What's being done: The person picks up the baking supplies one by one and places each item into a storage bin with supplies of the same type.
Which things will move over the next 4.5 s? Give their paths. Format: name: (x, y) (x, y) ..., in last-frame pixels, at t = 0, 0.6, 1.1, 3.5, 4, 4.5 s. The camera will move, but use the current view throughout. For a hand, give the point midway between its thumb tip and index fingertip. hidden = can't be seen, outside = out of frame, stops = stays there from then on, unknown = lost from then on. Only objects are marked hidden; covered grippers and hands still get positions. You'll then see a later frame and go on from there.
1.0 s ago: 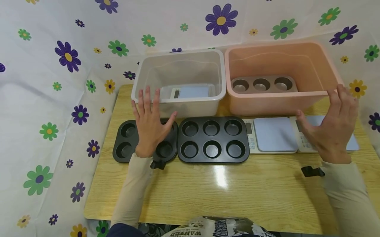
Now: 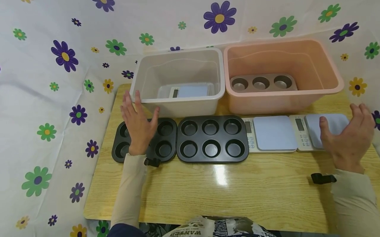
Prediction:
white digital kitchen scale with pale blue platform: (321, 132) (321, 132) (321, 132) hidden hidden (304, 110)
right hand: (335, 112) (340, 117) (349, 124) unknown

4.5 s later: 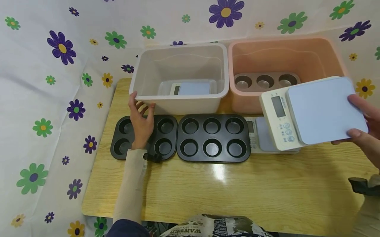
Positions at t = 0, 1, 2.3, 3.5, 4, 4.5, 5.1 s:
white digital kitchen scale with pale blue platform: (313, 113) (224, 74) (185, 71) (192, 85) stops
right hand: (339, 112) (250, 75) (197, 66) (205, 59) (222, 59) (243, 70) (272, 89)

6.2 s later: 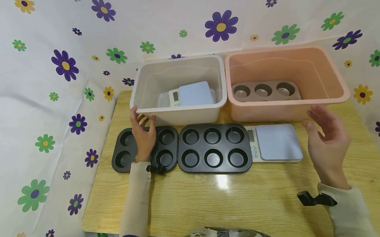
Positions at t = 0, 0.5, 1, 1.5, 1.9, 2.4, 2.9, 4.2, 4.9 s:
white digital kitchen scale with pale blue platform: (274, 143) (274, 143) (274, 143) (274, 143) (272, 141) (274, 141) (278, 142) (288, 134) (269, 101)
right hand: (307, 115) (303, 125) (297, 135) (291, 138) (290, 136) (289, 138) (294, 140) (311, 135) (292, 105)

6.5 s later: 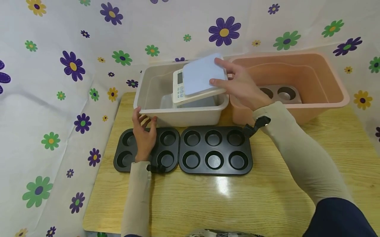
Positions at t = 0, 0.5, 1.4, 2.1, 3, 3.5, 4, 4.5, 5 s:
white digital kitchen scale with pale blue platform: (200, 80) (192, 83) (193, 87) (191, 93) stops
left hand: (151, 113) (150, 113) (151, 114) (151, 113) (149, 117) (134, 127) (125, 140) (119, 148) (121, 151)
right hand: (213, 71) (201, 74) (201, 78) (220, 64) (267, 67) (285, 69) (312, 72) (337, 74) (355, 78)

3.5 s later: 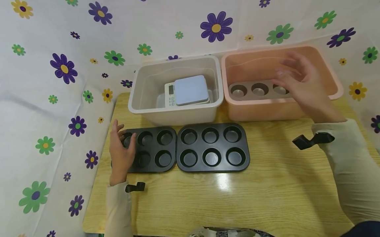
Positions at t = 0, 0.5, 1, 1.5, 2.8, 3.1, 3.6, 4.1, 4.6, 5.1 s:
black six-cup muffin tin: (144, 149) (144, 149) (144, 149) (144, 149) (144, 149) (144, 149) (143, 149) (142, 150) (136, 148) (135, 147)
left hand: (129, 127) (121, 141) (116, 149) (118, 152) (118, 155) (118, 156) (114, 152) (114, 149) (107, 150) (102, 147)
right hand: (278, 64) (305, 66) (330, 66) (348, 70) (322, 95) (316, 97) stops

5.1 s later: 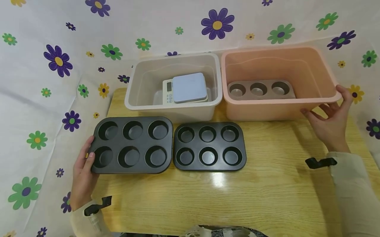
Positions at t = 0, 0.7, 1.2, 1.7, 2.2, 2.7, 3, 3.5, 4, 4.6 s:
black six-cup muffin tin: (131, 144) (135, 134) (158, 110) (202, 97) (231, 84) (243, 71) (256, 68) (266, 68) (268, 72) (268, 76)
left hand: (97, 144) (95, 134) (115, 113) (158, 98) (187, 84) (201, 71) (214, 65) (228, 63) (238, 62) (248, 66)

